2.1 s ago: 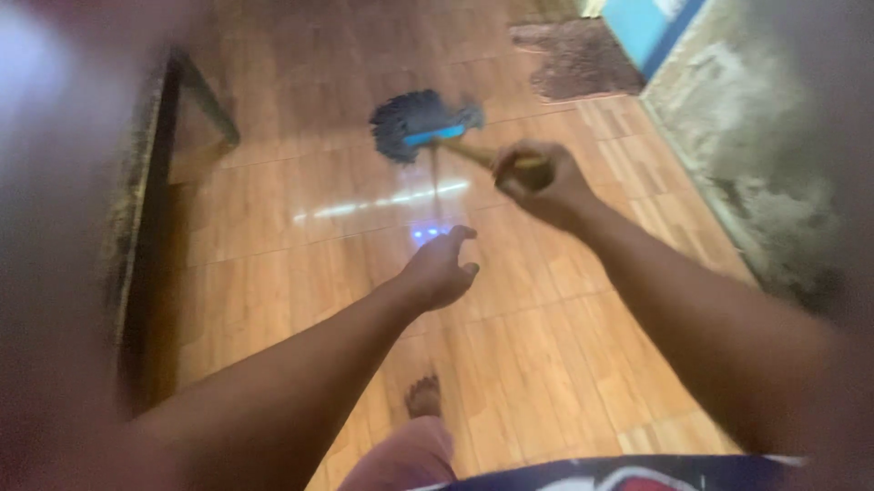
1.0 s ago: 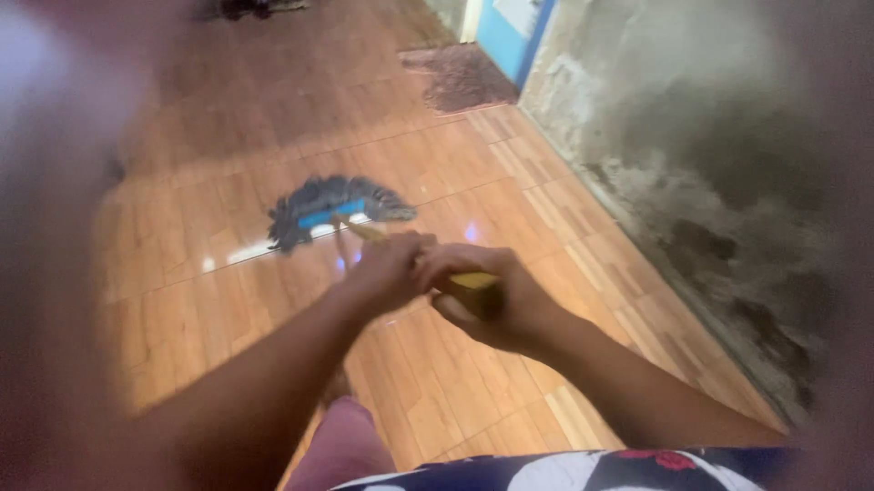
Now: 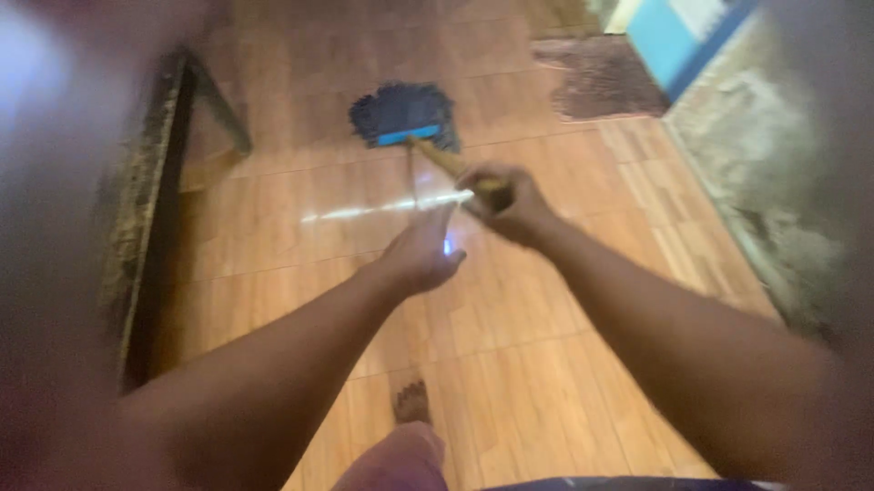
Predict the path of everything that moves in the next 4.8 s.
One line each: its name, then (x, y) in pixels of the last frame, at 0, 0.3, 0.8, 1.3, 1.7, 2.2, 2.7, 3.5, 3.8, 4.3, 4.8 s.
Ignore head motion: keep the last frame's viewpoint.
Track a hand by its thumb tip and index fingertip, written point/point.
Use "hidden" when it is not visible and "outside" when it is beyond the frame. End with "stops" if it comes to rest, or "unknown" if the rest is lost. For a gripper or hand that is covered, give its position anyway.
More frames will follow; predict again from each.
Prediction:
mop with wooden handle, blue clamp and grey head: (410, 136) (447, 283) outside (397, 156) (367, 44) (369, 75) (404, 251) (377, 154) (351, 65) (298, 67) (319, 20)
left hand: (464, 256)/(452, 203) (548, 357)/(547, 298) outside (475, 245)/(456, 199) (397, 188)/(386, 146) (430, 186)/(422, 138) (533, 287)/(511, 216) (471, 184)/(481, 166) (406, 135)/(412, 98) (428, 146)/(423, 107) (439, 99)/(444, 75)
right hand: (462, 204)/(461, 192) (553, 453)/(552, 417) unknown

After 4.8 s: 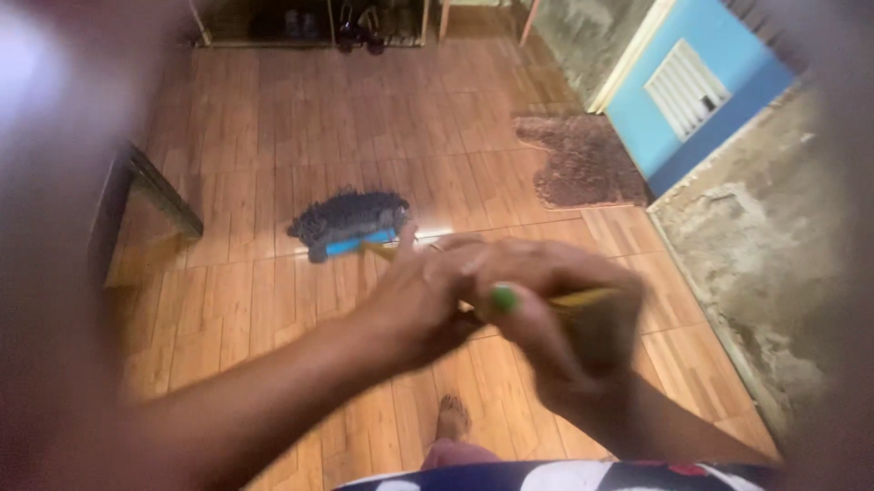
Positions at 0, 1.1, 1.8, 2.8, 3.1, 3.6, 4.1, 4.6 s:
mop with wooden handle, blue clamp and grey head: (361, 243) (366, 87) (270, 28) (193, 13) (196, 33) (261, 8) outside outside
left hand: (504, 309)/(508, 277) (493, 209)/(484, 173) (344, 52)/(343, 29) (354, 98)/(353, 79) (319, 119)/(326, 92) (322, 82)/(326, 58) (334, 78)/(334, 55) (370, 33)/(365, 25)
right hand: (515, 284)/(518, 318) (481, 202)/(507, 184) (297, 34)/(304, 23) (262, 37)/(281, 31) (261, 78)/(282, 70) (308, 75)/(309, 61) (302, 60)/(313, 46) outside

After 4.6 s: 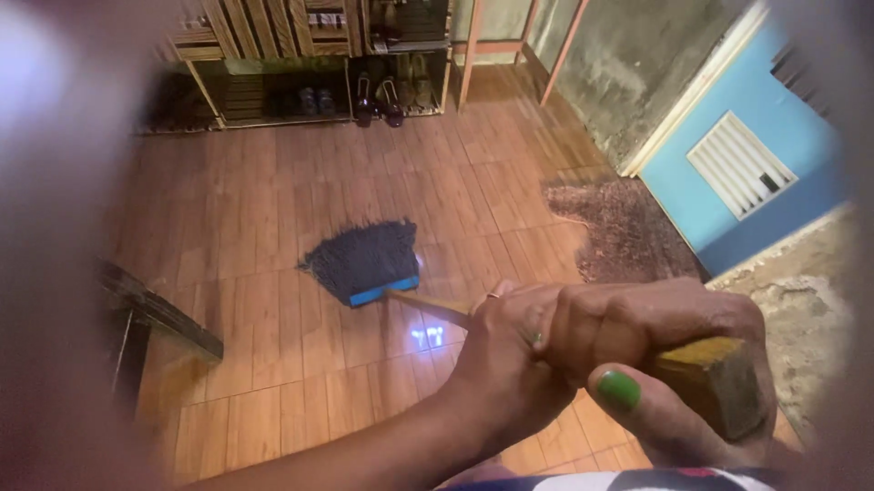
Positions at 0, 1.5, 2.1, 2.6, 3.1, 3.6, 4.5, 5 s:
mop with wooden handle, blue clamp and grey head: (385, 291) (578, 229) (590, 152) (591, 125) (675, 159) (665, 161) (557, 100) (673, 162)
left hand: (591, 347)/(585, 338) (685, 255)/(663, 251) (637, 183)/(630, 169) (594, 187)/(596, 167) (785, 220)/(751, 218) (724, 253)/(714, 238) (564, 167)/(577, 145) (738, 259)/(729, 229)
right hand: (592, 388)/(610, 409) (727, 231)/(737, 255) (640, 147)/(649, 153) (606, 180)/(620, 173) (818, 183)/(819, 204) (786, 203)/(795, 228) (590, 147)/(589, 127) (806, 232)/(806, 217)

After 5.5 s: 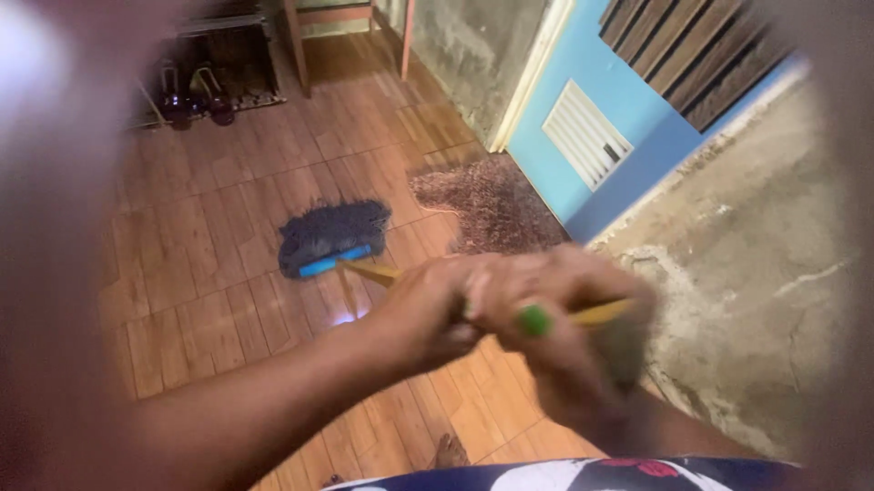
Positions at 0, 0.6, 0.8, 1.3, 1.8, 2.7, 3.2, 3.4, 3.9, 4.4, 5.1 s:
mop with wooden handle, blue clamp and grey head: (336, 262) (281, 163) (296, 177) (319, 365) outside (271, 212) (276, 434) outside hidden outside (430, 431)
left hand: (490, 313)/(504, 287) (372, 222)/(375, 192) (365, 241)/(370, 216) (426, 415)/(415, 338) outside (316, 254)/(325, 238) outside/(371, 451) outside outside outside outside
right hand: (521, 308)/(540, 339) (354, 224)/(345, 198) (360, 258)/(351, 225) outside/(402, 448) unknown

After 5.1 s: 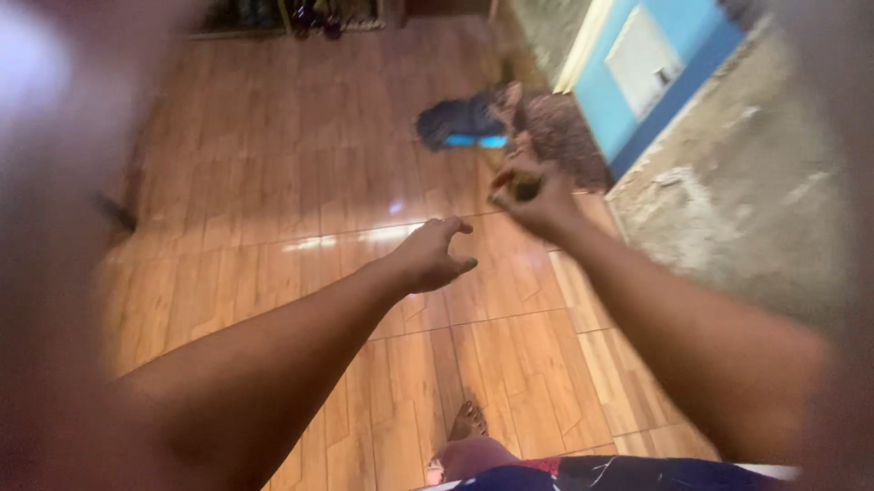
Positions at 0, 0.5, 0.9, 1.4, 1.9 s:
mop with wooden handle, blue clamp and grey head: (475, 142) outside outside (515, 254) (499, 256)
left hand: (472, 266)/(466, 229) outside/(539, 467) outside (556, 362)/(562, 330) (555, 314)/(558, 292)
right hand: (491, 199)/(496, 190) outside unknown

